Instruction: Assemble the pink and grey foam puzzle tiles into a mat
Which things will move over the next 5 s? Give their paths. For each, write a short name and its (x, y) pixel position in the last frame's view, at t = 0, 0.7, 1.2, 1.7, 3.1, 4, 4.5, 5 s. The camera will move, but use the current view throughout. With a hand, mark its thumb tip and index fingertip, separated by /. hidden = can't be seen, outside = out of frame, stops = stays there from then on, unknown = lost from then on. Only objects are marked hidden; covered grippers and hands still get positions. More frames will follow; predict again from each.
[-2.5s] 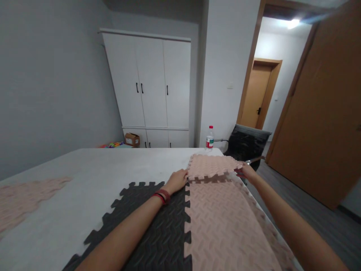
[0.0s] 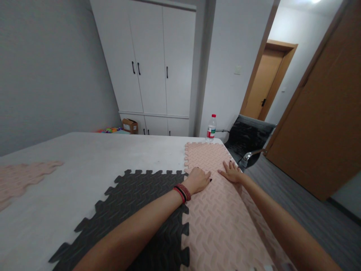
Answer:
pink foam puzzle tile: (20, 179) (20, 179) hidden hidden (159, 156) stops
left hand: (211, 180)/(209, 174) (168, 173)/(172, 165) unknown
right hand: (218, 170)/(224, 162) (217, 172)/(225, 164) (219, 173)/(225, 164) (214, 171)/(219, 163) (178, 168)/(179, 164) (213, 162)/(214, 157) (223, 167)/(227, 160) (223, 165)/(227, 160)

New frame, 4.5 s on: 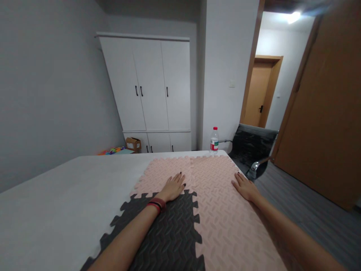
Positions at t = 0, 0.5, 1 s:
left hand: (184, 184)/(185, 175) (194, 172)/(194, 165) (194, 164)/(194, 159)

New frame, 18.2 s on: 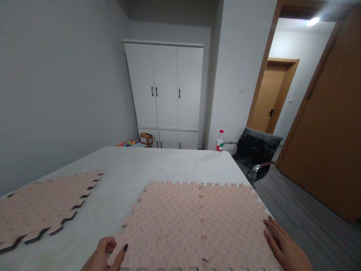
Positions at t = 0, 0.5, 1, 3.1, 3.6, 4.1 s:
pink foam puzzle tile: (42, 205) (42, 205) (42, 205) (220, 169) (221, 167) (221, 166)
right hand: (266, 235)/(265, 222) (252, 217)/(249, 210) (198, 197)/(198, 188) (247, 170)/(244, 170) (242, 177)/(242, 176) (241, 178)/(241, 175)

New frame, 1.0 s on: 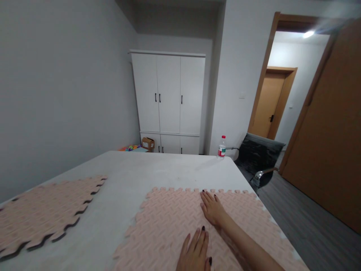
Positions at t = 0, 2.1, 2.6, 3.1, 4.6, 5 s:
pink foam puzzle tile: (48, 209) (224, 175) stops
dark grey foam puzzle tile: (59, 237) (59, 237) (59, 237) (59, 237) (59, 237) (118, 205)
left hand: (201, 260)/(209, 235) (200, 187)/(202, 184) (208, 184)/(206, 182) (214, 189)/(221, 185) unknown
right hand: (202, 204)/(201, 194) (251, 176)/(247, 176) (245, 183)/(245, 182) (245, 184)/(244, 181) (231, 189)/(241, 182) (232, 189)/(241, 182)

